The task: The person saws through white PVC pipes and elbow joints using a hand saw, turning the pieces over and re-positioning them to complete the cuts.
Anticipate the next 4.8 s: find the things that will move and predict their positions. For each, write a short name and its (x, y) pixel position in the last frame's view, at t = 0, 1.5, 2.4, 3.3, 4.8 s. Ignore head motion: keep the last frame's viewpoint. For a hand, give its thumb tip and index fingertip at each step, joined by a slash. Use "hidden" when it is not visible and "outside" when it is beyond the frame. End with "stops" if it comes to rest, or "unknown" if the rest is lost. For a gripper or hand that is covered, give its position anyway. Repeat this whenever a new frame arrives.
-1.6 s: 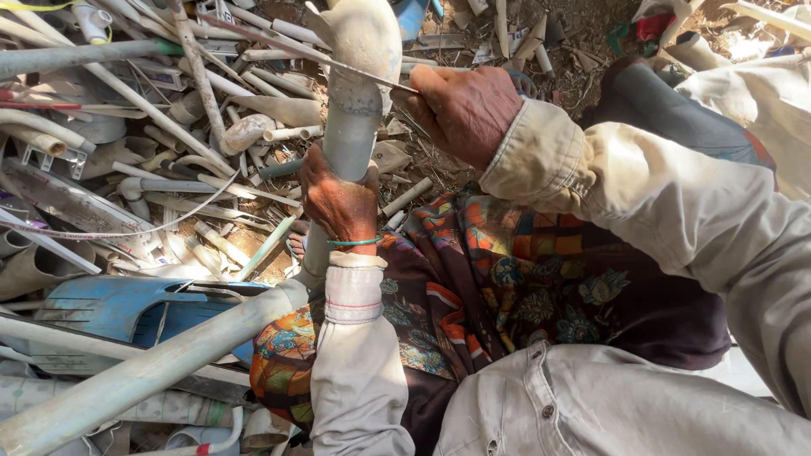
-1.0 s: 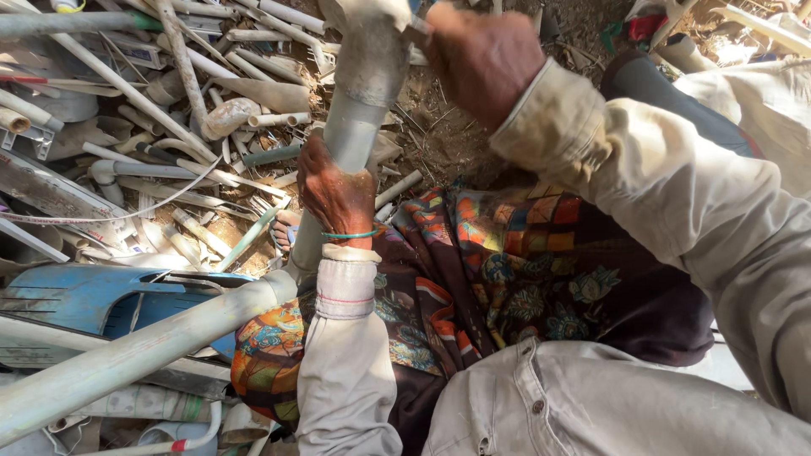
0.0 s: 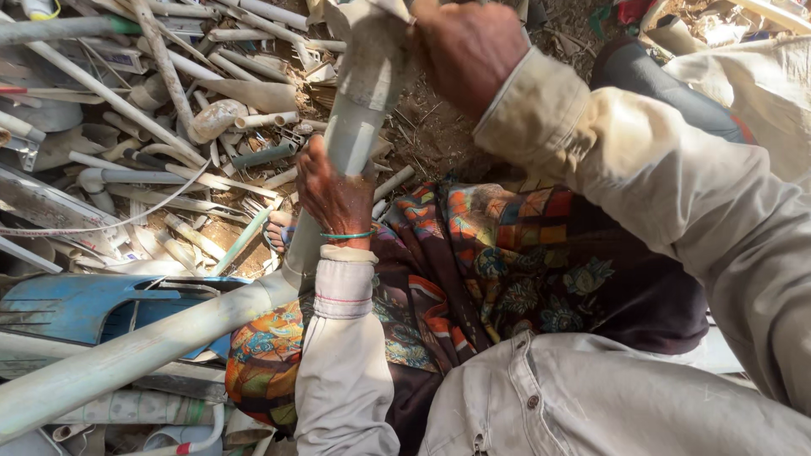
grey PVC pipe with elbow joints: (304, 247) (310, 248) (311, 258) (288, 278) (281, 245)
red hand saw blade: (390, 10) (387, 102) (360, 69) (352, 113) (346, 96)
left hand: (366, 156)/(319, 138) (370, 160)/(322, 134) (379, 164)/(343, 142) (384, 164)/(356, 136) (322, 159)/(297, 125)
right hand: (402, 24)/(420, 18) (403, 106)/(419, 103) (407, 102)/(425, 91) (407, 116)/(413, 112) (402, 106)/(427, 101)

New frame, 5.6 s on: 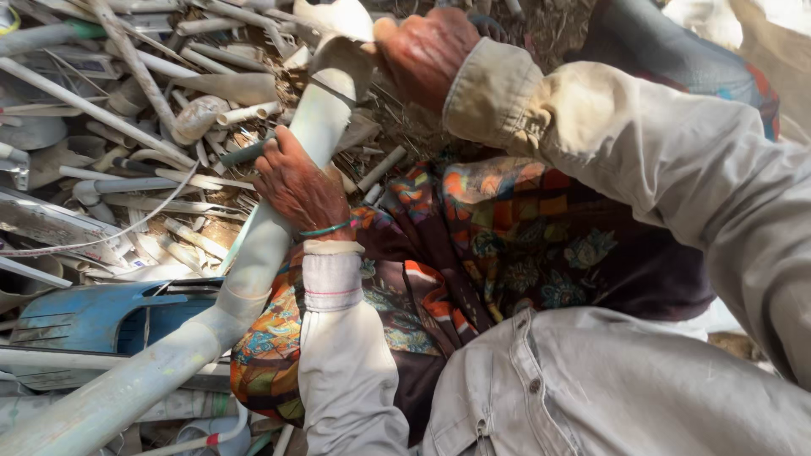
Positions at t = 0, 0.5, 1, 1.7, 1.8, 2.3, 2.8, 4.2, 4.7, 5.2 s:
grey PVC pipe with elbow joints: (257, 260) (265, 256) (265, 254) (269, 254) (271, 250) (268, 249) (283, 243) (317, 168) (323, 173) (335, 171)
red hand saw blade: (342, 35) (340, 101) (332, 83) (356, 18) (340, 78) (300, 74) hidden (363, 114) (355, 123) (442, 74)
left hand: (315, 168)/(290, 141) (322, 169)/(295, 144) (319, 166)/(287, 134) (323, 166)/(299, 145) (326, 164)/(299, 142) (320, 156)/(293, 137) (351, 137)/(304, 111) (402, 135)/(364, 114) (405, 129)/(369, 111) (422, 134)/(387, 105)
right hand: (391, 63)/(402, 56) (368, 109)/(391, 102) (366, 83)/(389, 82) (378, 52)/(403, 53) (378, 75)/(401, 76) (371, 99)/(389, 94) unknown

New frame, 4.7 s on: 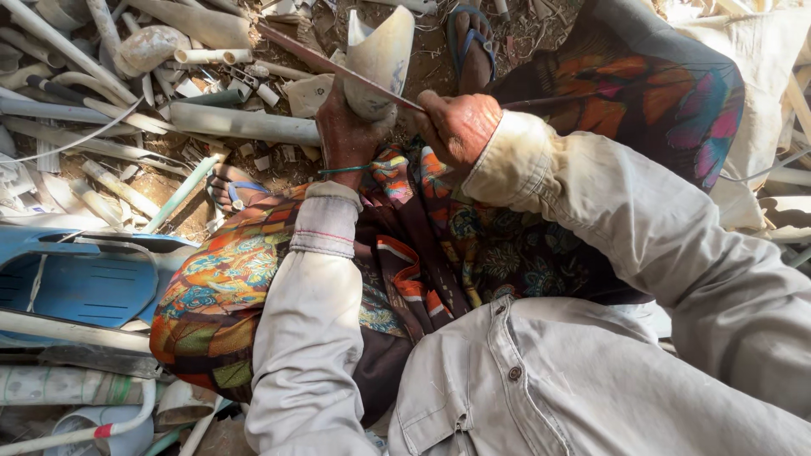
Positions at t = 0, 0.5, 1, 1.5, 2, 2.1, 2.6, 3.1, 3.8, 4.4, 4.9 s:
grey PVC pipe with elbow joints: (302, 130) (312, 132) (320, 146) (270, 105) (213, 148) (243, 144) (93, 62) outside outside outside outside
red hand saw blade: (355, 79) (459, 45) (519, 47) (513, 48) (404, 101) (388, 107) (489, 33) outside (223, 99) (303, 76) (316, 96)
left hand: (396, 104)/(364, 76) (410, 113)/(382, 75) (427, 130)/(407, 90) (376, 113)/(368, 76) (349, 131)/(292, 90) (312, 130)/(290, 114) (148, 81)/(252, 4) outside outside (8, 75)/(26, 45) (23, 70)/(63, 58)
right hand: (416, 118)/(427, 117) (463, 88)/(457, 109) (483, 80)/(499, 59) (512, 94)/(489, 74) (366, 40)/(379, 17) (359, 17)/(375, 23) (415, 92)/(425, 80) (391, 55)/(378, 64) (281, 167)/(283, 155) (328, 135)/(334, 163) (339, 164)/(336, 195)

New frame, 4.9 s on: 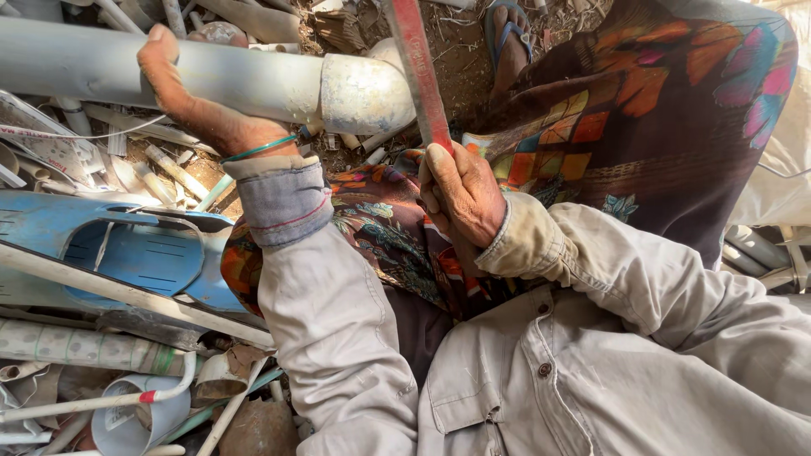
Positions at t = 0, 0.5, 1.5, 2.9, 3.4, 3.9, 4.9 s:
grey PVC pipe with elbow joints: (120, 66) (128, 111) (299, 83) (244, 17) (251, 22) (187, 23) (270, 55)
red hand saw blade: (421, 76) (396, 68) (366, 93) (313, 101) (303, 104) (315, 135) (348, 60)
left hand: (154, 42)/(183, 33) (153, 67)/(177, 58) (242, 47)/(264, 47) (260, 22)/(281, 26) (266, 19)/(289, 21) (218, 23)/(243, 28) (242, 37)/(263, 33)
right hand: (437, 146)/(427, 179) (419, 132)/(420, 166) (445, 132)/(458, 138) (380, 109)/(413, 92) (389, 113)/(414, 99) (405, 146)/(433, 110) (418, 72)/(453, 74)

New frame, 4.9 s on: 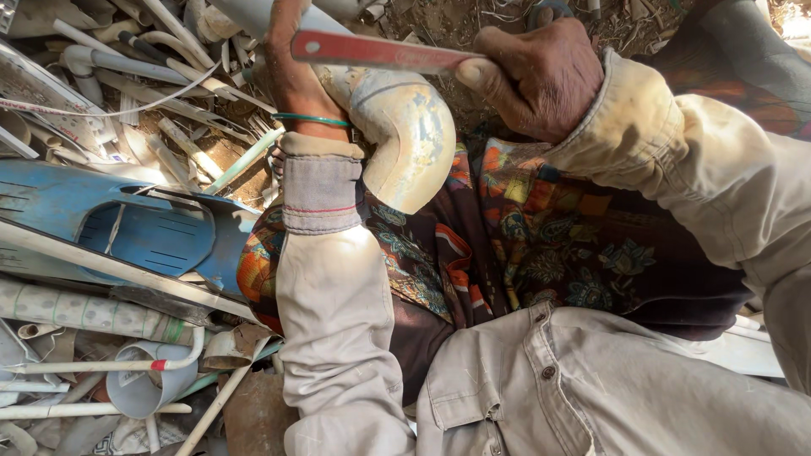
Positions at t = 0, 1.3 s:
grey PVC pipe with elbow joints: (304, 32) (243, 8)
red hand saw blade: (393, 54) (383, 136)
left hand: (277, 11)/(299, 7) outside
right hand: (466, 77)/(499, 78) (454, 131)/(491, 124)

